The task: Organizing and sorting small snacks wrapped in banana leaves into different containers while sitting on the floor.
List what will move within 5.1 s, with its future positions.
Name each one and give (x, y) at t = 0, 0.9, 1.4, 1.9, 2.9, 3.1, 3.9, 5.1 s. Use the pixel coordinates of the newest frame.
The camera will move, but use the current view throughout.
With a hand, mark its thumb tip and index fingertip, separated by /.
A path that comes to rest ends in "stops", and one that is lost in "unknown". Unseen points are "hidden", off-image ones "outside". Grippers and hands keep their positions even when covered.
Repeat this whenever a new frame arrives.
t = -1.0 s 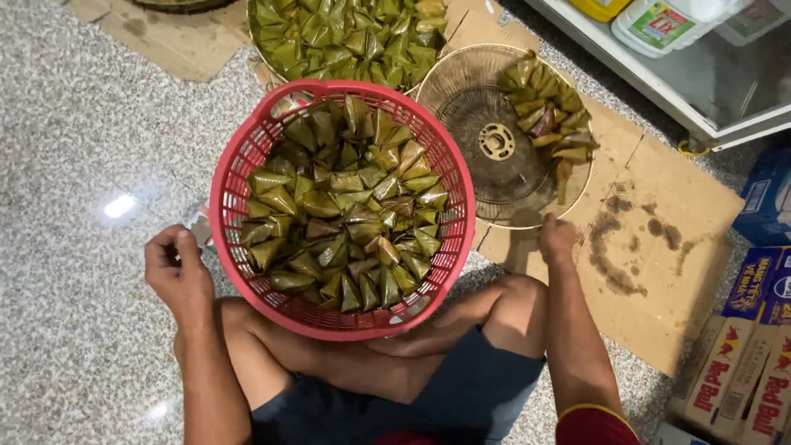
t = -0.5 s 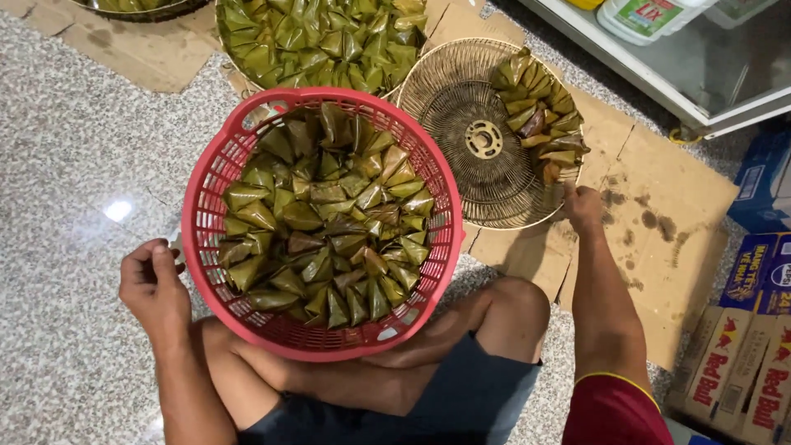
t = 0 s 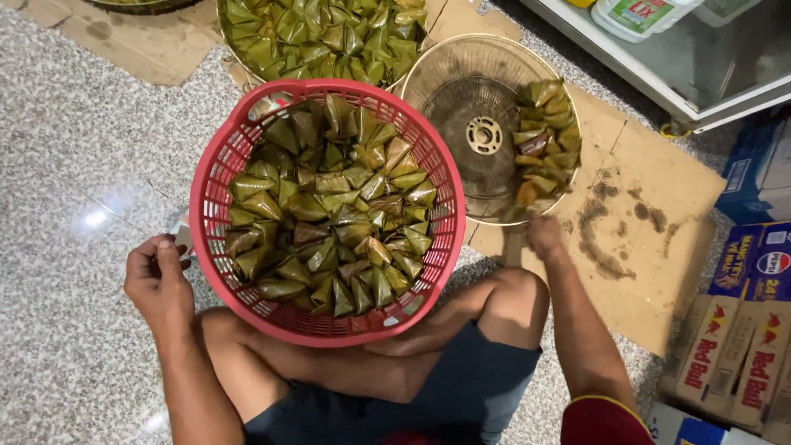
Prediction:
green leaf-wrapped snack: hidden hidden (558, 177) (450, 231) (396, 256) (378, 264) (397, 266) hidden
left hand: (165, 247)/(166, 239) (178, 241)/(177, 241) (140, 250)/(135, 246) (430, 288)/(401, 237) (399, 279)/(383, 245) (375, 278)/(367, 253) (401, 292)/(407, 273) (434, 234)/(439, 232)
right hand: (532, 216)/(526, 229) (529, 195)/(539, 184) (547, 181)/(576, 182) (457, 249)/(460, 199) (394, 285)/(419, 244) (375, 294)/(395, 252) (397, 286)/(405, 261) (555, 199)/(549, 197)

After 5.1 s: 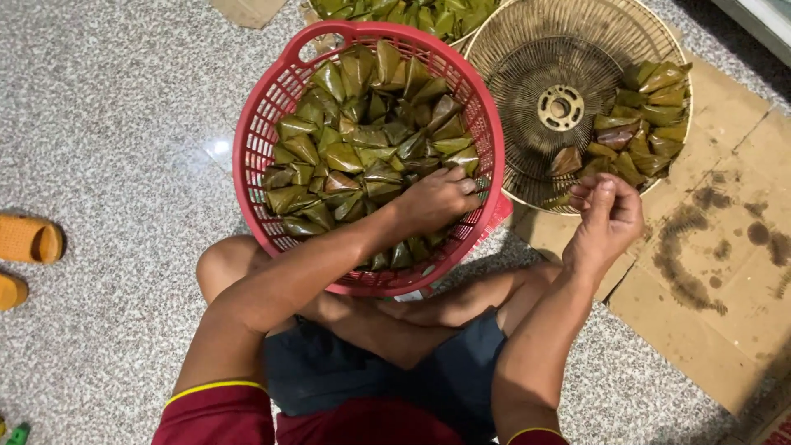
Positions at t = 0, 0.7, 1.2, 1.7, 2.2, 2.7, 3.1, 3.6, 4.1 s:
brown leaf-wrapped snack: (565, 161) (563, 159) (569, 154) (471, 176) (464, 173) (473, 174) (465, 180) (457, 187) (457, 187)
left hand: (467, 201)/(473, 200) (461, 200)/(471, 191) (446, 186)/(452, 158) (469, 201)/(473, 156) (460, 189)/(472, 147) (463, 177)/(482, 164) (469, 178)/(458, 188) (438, 173)/(450, 158) (330, 234)/(331, 222)
right hand: (612, 181)/(607, 178) (547, 162)/(580, 154) (542, 157)/(572, 132) (463, 201)/(486, 162) (494, 194)/(506, 166) (563, 181)/(573, 169) (638, 188)/(649, 182) (580, 170)/(599, 153) (573, 196)/(584, 182)

